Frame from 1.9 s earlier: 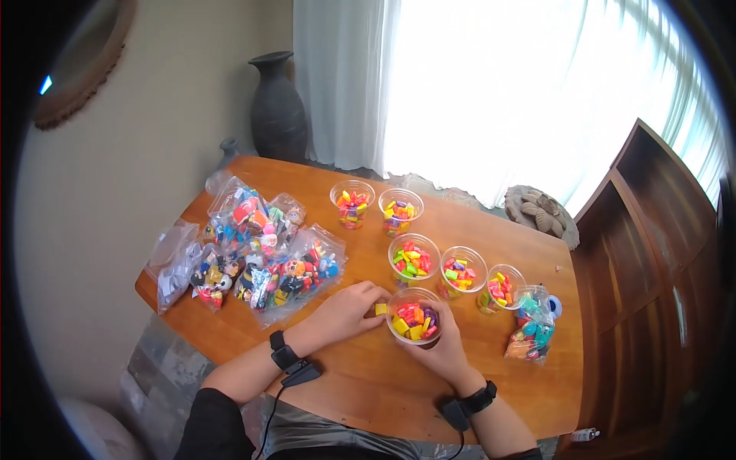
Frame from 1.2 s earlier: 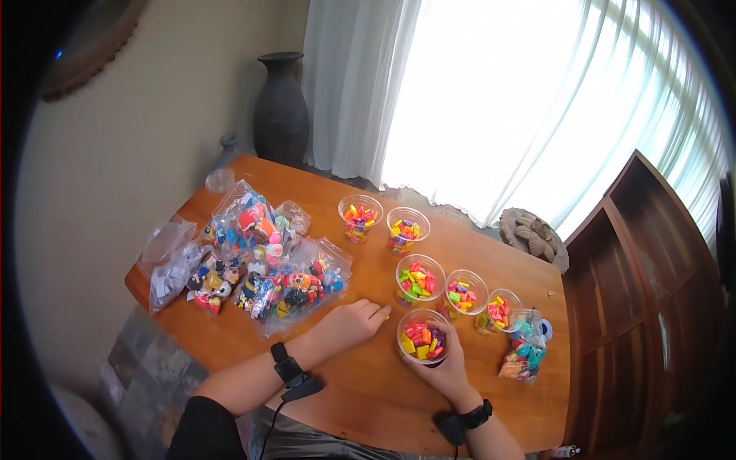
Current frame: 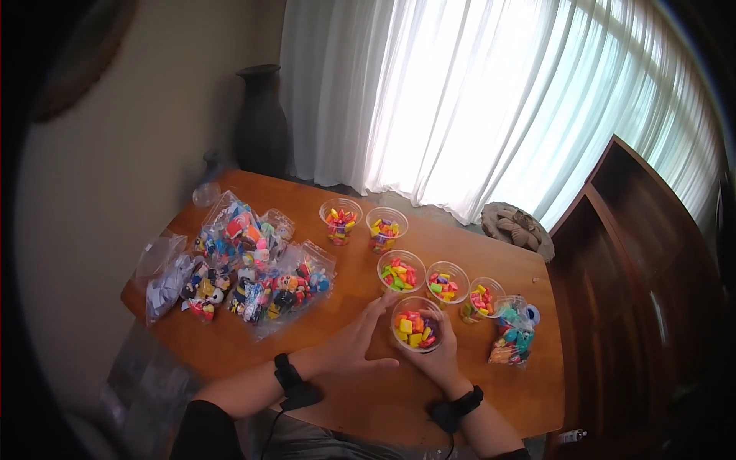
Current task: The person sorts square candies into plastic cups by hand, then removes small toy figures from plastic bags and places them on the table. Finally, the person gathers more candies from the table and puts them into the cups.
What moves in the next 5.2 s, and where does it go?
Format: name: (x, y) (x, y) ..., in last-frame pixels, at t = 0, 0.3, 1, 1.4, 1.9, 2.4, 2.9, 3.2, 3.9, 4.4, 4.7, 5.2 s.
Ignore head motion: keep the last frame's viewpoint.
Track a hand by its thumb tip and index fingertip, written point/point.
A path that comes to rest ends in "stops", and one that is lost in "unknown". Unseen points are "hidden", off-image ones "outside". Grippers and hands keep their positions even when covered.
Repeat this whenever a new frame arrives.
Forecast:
clear plastic cup of square candies: (415, 325) (441, 319) (414, 325) (406, 329) (405, 332) (414, 328) (415, 326) (418, 326) (396, 335) (356, 288) (357, 274) (351, 255)
clear zip bag for toy figures: (299, 279) (299, 279) (299, 279) (299, 279) (299, 279) (314, 269) (305, 266) (302, 268) (306, 257) stops
blue Hello Kitty toy figure: hidden hidden hidden hidden hidden (320, 273) (302, 258) (302, 261) (311, 252) stops
left hand: (398, 358)/(395, 296) (391, 354)/(404, 316) (384, 318)/(376, 283) (383, 306)/(379, 273) (334, 266)/(331, 235) (310, 253)/(307, 253) (267, 234)/(282, 238) (265, 233)/(279, 236) (385, 341)/(385, 322) (366, 311)/(358, 305) (357, 295)/(355, 284) (303, 254)/(301, 223)
right hand: (396, 343)/(421, 312) (412, 327)/(445, 307) (396, 342)/(419, 306) (390, 348)/(415, 306) (390, 350)/(411, 311) (397, 342)/(420, 305) (395, 345)/(417, 306) (396, 342)/(419, 305) (388, 352)/(407, 313) (386, 354)/(400, 314) stops

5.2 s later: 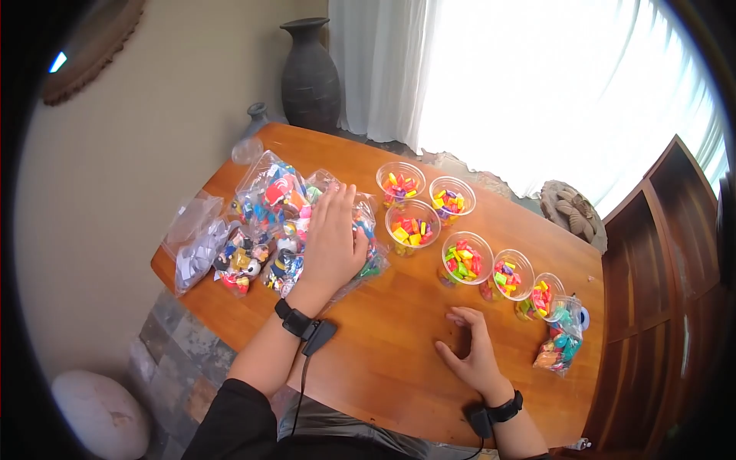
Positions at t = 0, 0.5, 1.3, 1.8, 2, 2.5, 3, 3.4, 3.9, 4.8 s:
clear zip bag for toy figures: (366, 239) (361, 248) (377, 259) (445, 306) (449, 307) (456, 322) (474, 319) (479, 317) (491, 321) (471, 337)
green Hulk toy figure: hidden hidden hidden hidden hidden (478, 307) (499, 316) (484, 316) (477, 318) (455, 323)
yellow and black robot toy figure: hidden hidden hidden hidden hidden (463, 340) (471, 343) (487, 333) (491, 331) (451, 343)
red toy figure with black hair: hidden hidden hidden (445, 325) (456, 322) (470, 327) (473, 329) (474, 336) (468, 348) (443, 348)
blue Hello Kitty toy figure: (366, 233) (365, 235) (376, 250) (431, 303) hidden hidden hidden (451, 338) (450, 348) hidden
left hand: (356, 228)/(356, 193) (365, 241)/(357, 222) (362, 243)/(352, 234) (414, 309)/(412, 304) (419, 313)/(421, 299) (431, 317)/(431, 295) (435, 320)/(440, 281) (439, 341)/(447, 307) (435, 344)/(458, 301) (441, 323)/(438, 316)
right hand: (439, 345)/(455, 309) (441, 343)/(454, 310) (440, 344)/(451, 314) (452, 338)/(462, 305) (469, 330)/(476, 303) (504, 327)/(500, 318) (523, 333)/(520, 323) (533, 319)/(526, 316) (550, 324)/(537, 317) (457, 383)/(487, 311)

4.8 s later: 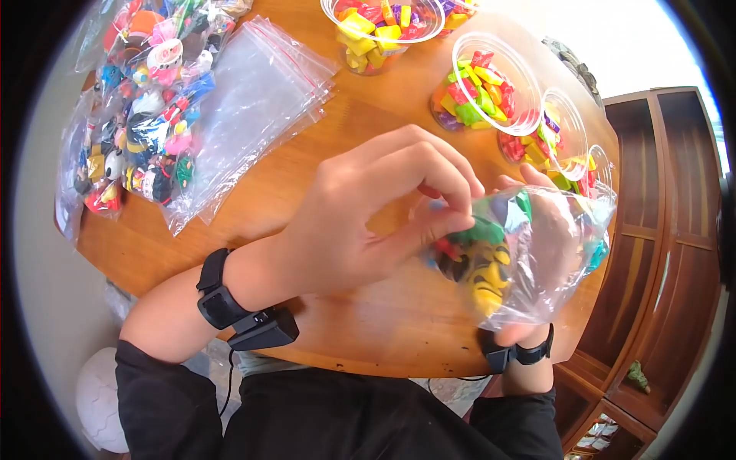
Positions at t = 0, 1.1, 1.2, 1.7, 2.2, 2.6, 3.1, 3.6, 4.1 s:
clear zip bag for toy figures: (515, 253) (546, 230) (564, 238) (551, 210) (404, 165) (421, 218) (468, 180) (463, 166) (462, 183)
green Hulk toy figure: (489, 224) (513, 197) (511, 197) (513, 186) (515, 175) (519, 183) (586, 252) (511, 326) (488, 251)
yellow and black robot toy figure: (485, 276) (534, 226) (530, 227) (519, 210) (506, 191) (506, 191) (506, 191) (506, 191) hidden
red toy figure with black hair: (451, 259) (483, 239) (478, 236) (487, 234) (502, 230) stops
orange toy figure: hidden (509, 255) (508, 252) (522, 255) (544, 259) stops
left hand: (460, 222)/(455, 207) (433, 265)/(475, 170) (433, 265)/(475, 172) (455, 275)/(487, 176) (421, 144)/(383, 67) (382, 109)/(389, 89) (392, 163)/(434, 133) (405, 178)/(442, 151) (468, 299)/(494, 220)
right hand: (484, 348)/(540, 197) (634, 277)/(641, 266) (644, 285)/(649, 275) (539, 299)/(560, 274) (516, 215)/(535, 189) (514, 209)/(539, 167) (584, 280)/(607, 250) (480, 370)/(543, 329) (464, 290)/(524, 270)

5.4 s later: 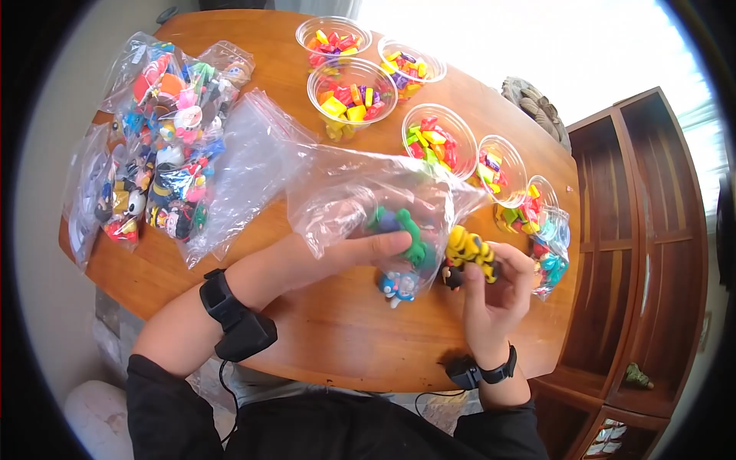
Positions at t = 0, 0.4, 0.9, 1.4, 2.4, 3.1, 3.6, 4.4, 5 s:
clear zip bag for toy figures: (379, 213) (385, 224) (388, 251) (369, 197) (380, 226) (382, 229) (379, 219) (382, 203) (378, 208)
green Hulk toy figure: (401, 235) (403, 242) (402, 273) (390, 229) (398, 248) (385, 248) (383, 245) (381, 240) (369, 256)
yellow and black robot toy figure: (471, 252) (475, 250) (443, 259) (388, 190) (410, 211) (404, 218) (401, 208) (413, 207) hidden
red toy figure with black hair: (426, 247) (426, 247) (426, 247) (426, 247) (474, 257) (433, 261) (416, 238) (399, 212) (399, 245)
left hand: (406, 230)/(424, 210) (419, 250)/(430, 220) (423, 292)/(427, 259) (385, 193)/(417, 188) (419, 258)/(431, 206) (420, 271)/(428, 224) (416, 253)/(422, 221) (368, 177)/(425, 209) (394, 208)/(417, 224)
right hand: (466, 268)/(492, 244) (470, 265)/(487, 245) (446, 286)/(469, 248) (446, 274)/(465, 237) (456, 273)/(490, 244) (423, 298)/(442, 257) (453, 256)/(467, 230) (441, 252)/(450, 235) (490, 269)/(506, 255)

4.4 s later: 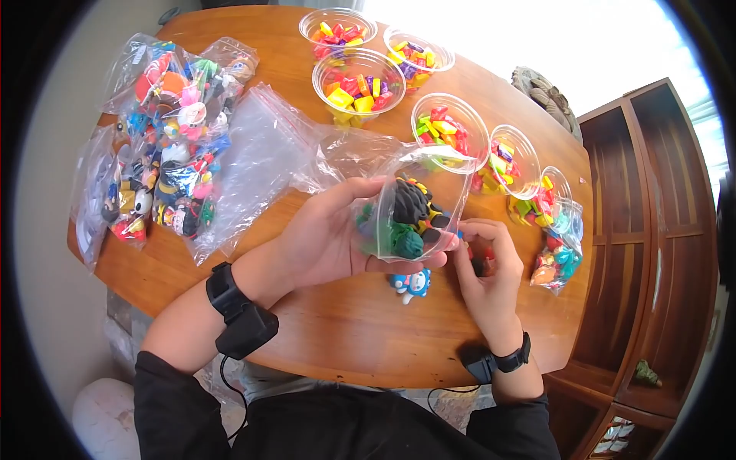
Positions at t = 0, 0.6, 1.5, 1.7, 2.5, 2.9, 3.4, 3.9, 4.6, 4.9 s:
clear zip bag for toy figures: (391, 195) (388, 201) (396, 225) (391, 215) (364, 178) (380, 186) (369, 183) (385, 191) (391, 205) (393, 206)
green Hulk toy figure: (391, 233) (378, 251) hidden hidden (370, 222) hidden hidden hidden hidden hidden
red toy figure with black hair: (408, 205) (409, 239) (422, 288) (426, 278) (407, 219) (417, 243) hidden hidden hidden hidden
Spider-Man toy figure: hidden (485, 251) (443, 243) (430, 223) (391, 164) (406, 185) (405, 183) (415, 194) (412, 201) (416, 205)
Shin-chan toy figure in red shirt: (478, 262) (478, 262) hidden hidden (461, 265) (452, 241) (419, 282) (472, 258) (451, 243) (458, 238)
left hand: (376, 169)/(436, 202) (403, 201)/(428, 217) (426, 280)/(427, 235) (430, 254)/(434, 227) (386, 169)/(423, 174) (402, 200)/(425, 183) (399, 195)/(426, 195) (417, 226)/(423, 182) (431, 248)/(437, 213) (430, 230)/(443, 213)
right hand: (453, 245)/(462, 229) (504, 263)/(520, 249) (435, 292)/(455, 279) (442, 286)/(442, 266) (450, 263)/(455, 227) (479, 243)/(485, 225) (443, 274)/(437, 250) (457, 264)/(467, 231) (443, 258)/(451, 232) (452, 244)/(469, 227)

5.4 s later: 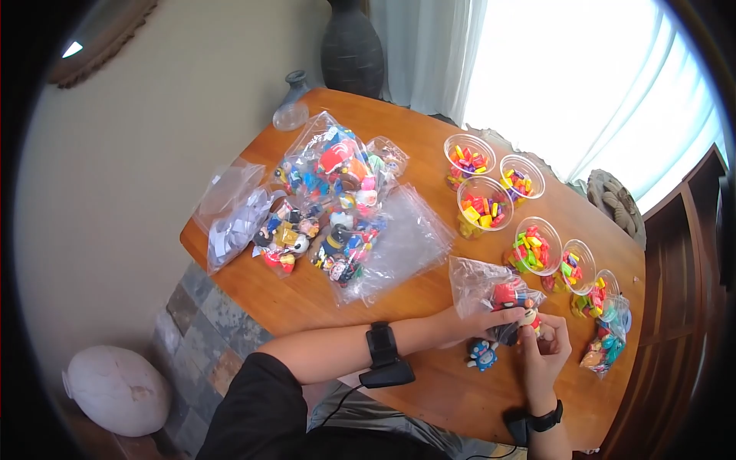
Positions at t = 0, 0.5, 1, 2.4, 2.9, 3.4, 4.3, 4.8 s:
clear zip bag for toy figures: (495, 297) (485, 281) (487, 292) (504, 311) (483, 315) (476, 322) (517, 303) (505, 325)
green Hulk toy figure: hidden hidden (483, 335) (474, 337) (460, 327) (456, 335) (496, 330) (493, 319)
red toy figure with black hair: hidden (499, 319) (477, 321) hidden (477, 337) hidden hidden hidden
Spider-Man toy figure: (508, 294) (494, 271) (497, 283) (515, 305) hidden hidden (533, 273) hidden
Shin-chan toy figure in red shirt: (530, 319) (522, 304) (508, 313) (507, 340) (482, 310) (480, 301) (527, 316) (517, 322)
left hand: (523, 311)/(528, 302) (506, 276)/(523, 289) (506, 284)/(518, 306) (502, 309)/(506, 309) (473, 289)/(458, 317) (472, 296)/(457, 298) (507, 296)/(483, 287) (495, 278)/(460, 282)
right hand: (523, 329)/(535, 317) (517, 339)/(538, 309) (497, 348)/(520, 312) (540, 334)/(546, 326) (530, 322)/(531, 316) (524, 320)/(524, 315) (539, 325)/(552, 317) (546, 326)/(556, 318)

